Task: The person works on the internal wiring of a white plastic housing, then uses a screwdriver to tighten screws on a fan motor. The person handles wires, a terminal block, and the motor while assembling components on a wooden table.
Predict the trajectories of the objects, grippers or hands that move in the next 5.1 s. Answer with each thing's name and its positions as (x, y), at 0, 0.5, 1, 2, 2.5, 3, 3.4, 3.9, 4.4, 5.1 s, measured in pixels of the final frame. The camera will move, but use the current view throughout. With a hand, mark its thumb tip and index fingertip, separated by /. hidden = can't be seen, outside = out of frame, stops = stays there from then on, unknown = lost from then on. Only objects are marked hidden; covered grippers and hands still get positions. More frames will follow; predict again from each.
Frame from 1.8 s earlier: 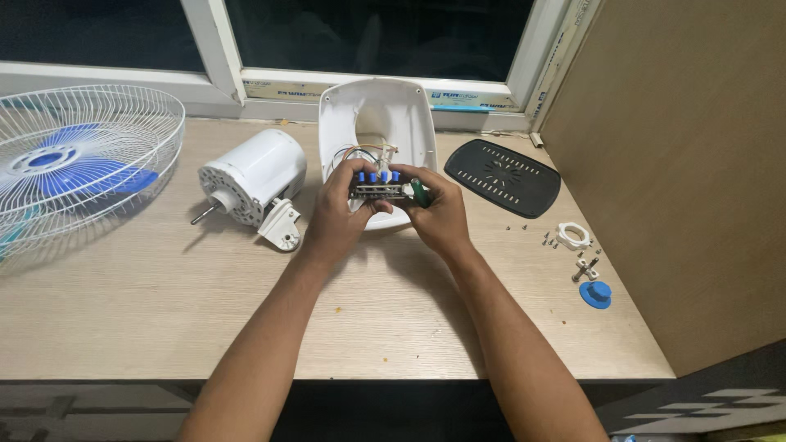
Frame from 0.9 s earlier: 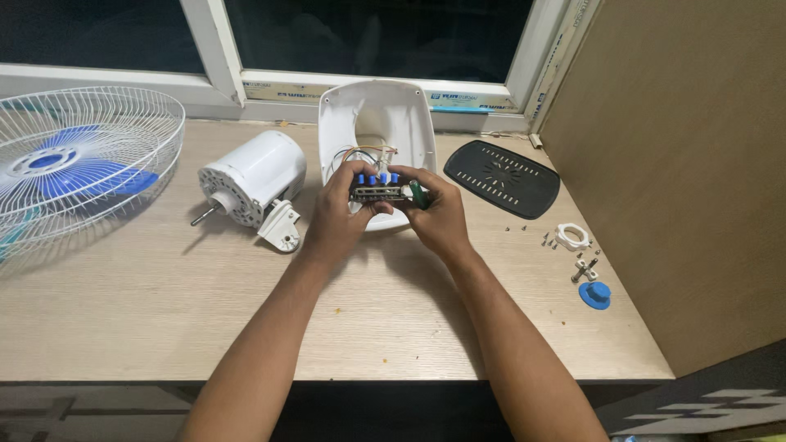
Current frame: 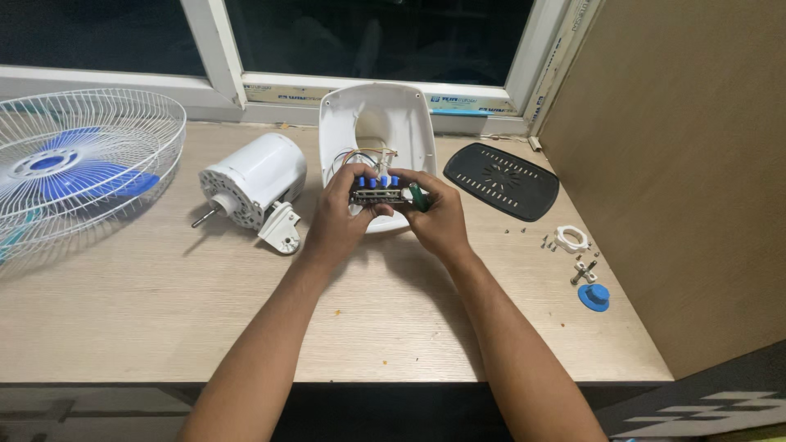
left hand: (399, 209)/(376, 176) (392, 206)/(378, 176) (395, 206)/(375, 178) (384, 196)/(369, 165) (382, 199)/(371, 171) (386, 197)/(372, 164) (385, 197)/(372, 167) (385, 198)/(373, 170) (382, 195)/(382, 172) (394, 200)/(385, 170)
right hand: (393, 206)/(389, 171) (397, 208)/(389, 174) (393, 208)/(388, 171) (397, 198)/(401, 160) (394, 200)/(405, 169) (393, 198)/(408, 168) (390, 200)/(400, 159) (393, 200)/(399, 165) (388, 205)/(395, 174) (388, 204)/(394, 175)

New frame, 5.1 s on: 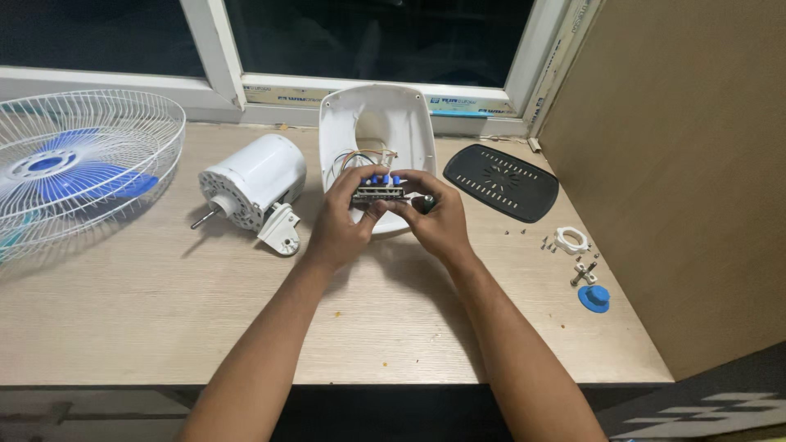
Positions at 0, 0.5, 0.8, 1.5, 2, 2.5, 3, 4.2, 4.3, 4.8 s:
left hand: (393, 201)/(385, 171) (391, 202)/(381, 180) (389, 201)/(379, 182) (389, 205)/(375, 175) (387, 204)/(376, 178) (386, 198)/(377, 171) (371, 197)/(380, 177) (373, 197)/(373, 171) (376, 197)/(374, 173) (380, 194)/(375, 168)
right hand: (387, 205)/(393, 176) (386, 208)/(389, 179) (384, 209)/(387, 180) (396, 204)/(394, 166) (399, 197)/(396, 173) (398, 196)/(404, 172) (393, 199)/(387, 173) (395, 192)/(412, 175) stops

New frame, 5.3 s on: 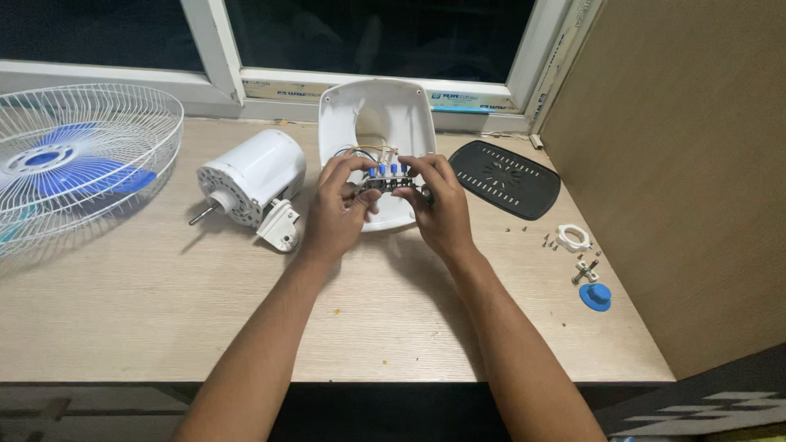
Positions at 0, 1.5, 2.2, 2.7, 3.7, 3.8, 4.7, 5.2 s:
left hand: (382, 191)/(377, 170) (393, 202)/(386, 168) (389, 199)/(384, 173) (394, 201)/(382, 162) (382, 191)/(362, 157) (380, 190)/(362, 158) (364, 187)/(368, 158) (367, 186)/(370, 158)
right hand: (392, 192)/(398, 159) (388, 200)/(395, 168) (384, 200)/(391, 170) (388, 198)/(398, 167) (385, 203)/(398, 161) (389, 204)/(399, 159) (404, 188)/(413, 177) (402, 188)/(411, 177)

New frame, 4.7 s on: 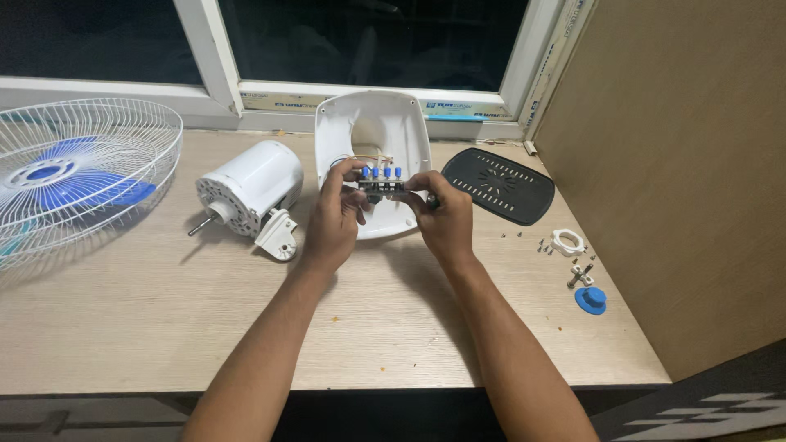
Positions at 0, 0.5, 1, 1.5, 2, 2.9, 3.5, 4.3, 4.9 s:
black switch block with blue buttons: (382, 183) (380, 183) (379, 187) (379, 186) (381, 186) (386, 189) (390, 190) (448, 160) (475, 204)
green-handled screwdriver: (432, 201) (431, 202) (429, 204) (429, 203) (426, 205) (429, 204) (421, 206) (458, 192) hidden
left hand: (361, 194)/(364, 165) (364, 193)/(366, 165) (368, 190)/(367, 169) (365, 194)/(369, 164) (363, 190)/(362, 168) (375, 193)/(371, 171) (375, 203)/(368, 174) (384, 208)/(369, 179) (379, 202)/(369, 180)
right hand: (400, 194)/(410, 184) (398, 195)/(408, 184) (396, 199)/(406, 188) (397, 200)/(406, 189) (392, 199)/(407, 178) (396, 199)/(398, 168) (386, 211)/(401, 166) (456, 180)/(450, 148) (477, 207)/(484, 204)

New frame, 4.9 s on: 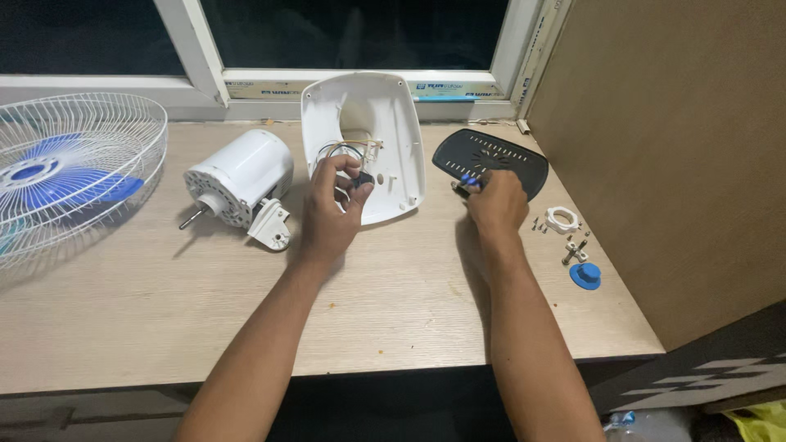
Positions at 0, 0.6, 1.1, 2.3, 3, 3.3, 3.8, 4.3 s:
black switch block with blue buttons: (468, 185) (471, 186) (500, 206) stops
white plastic fan base housing: (362, 145) (362, 145) (360, 147) (415, 117) (452, 110) (463, 109) stops
green-handled screwdriver: hidden hidden (439, 180) (424, 181) (504, 166) (479, 172) (433, 182) (363, 228)
left hand: (370, 188)/(358, 166) (343, 168)/(328, 160) (321, 170)/(287, 157) (355, 178)/(354, 166) (362, 182)/(355, 168) (370, 198)/(357, 168) (258, 152)/(247, 141) (228, 234)/(219, 219)
right hand: (472, 190)/(479, 186) (472, 185)/(489, 173) (420, 158)/(428, 163) (415, 179)/(420, 161) (495, 162)/(508, 150) (502, 168)/(518, 152) (422, 170)/(422, 152) (338, 233)/(342, 210)

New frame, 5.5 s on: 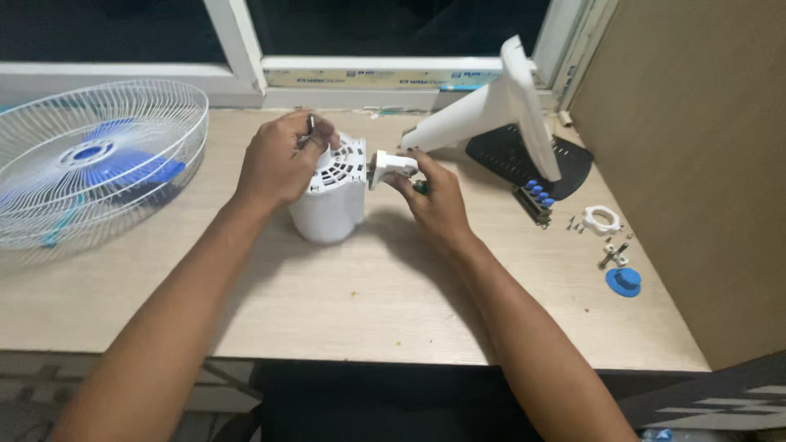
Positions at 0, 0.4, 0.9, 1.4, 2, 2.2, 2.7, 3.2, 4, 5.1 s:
green-handled screwdriver: (421, 187) (430, 178) (431, 176) (428, 185) (430, 181) (432, 181) (439, 175) stops
left hand: (331, 128)/(333, 145) (326, 120)/(327, 141) (246, 160)/(297, 141) (249, 162)/(303, 145) (245, 164)/(299, 144) (243, 164)/(298, 144) (244, 161)/(298, 142) (246, 161)/(303, 144) (252, 160)/(309, 144) (275, 162)/(330, 152)
right hand: (388, 180)/(394, 159) (401, 161)/(394, 156) (404, 157)/(400, 149) (397, 173)/(406, 140) (401, 173)/(402, 158) (391, 173)/(397, 152) (399, 161)/(402, 147) (397, 159)/(398, 148) (405, 162)/(400, 153) (412, 159)/(408, 160)

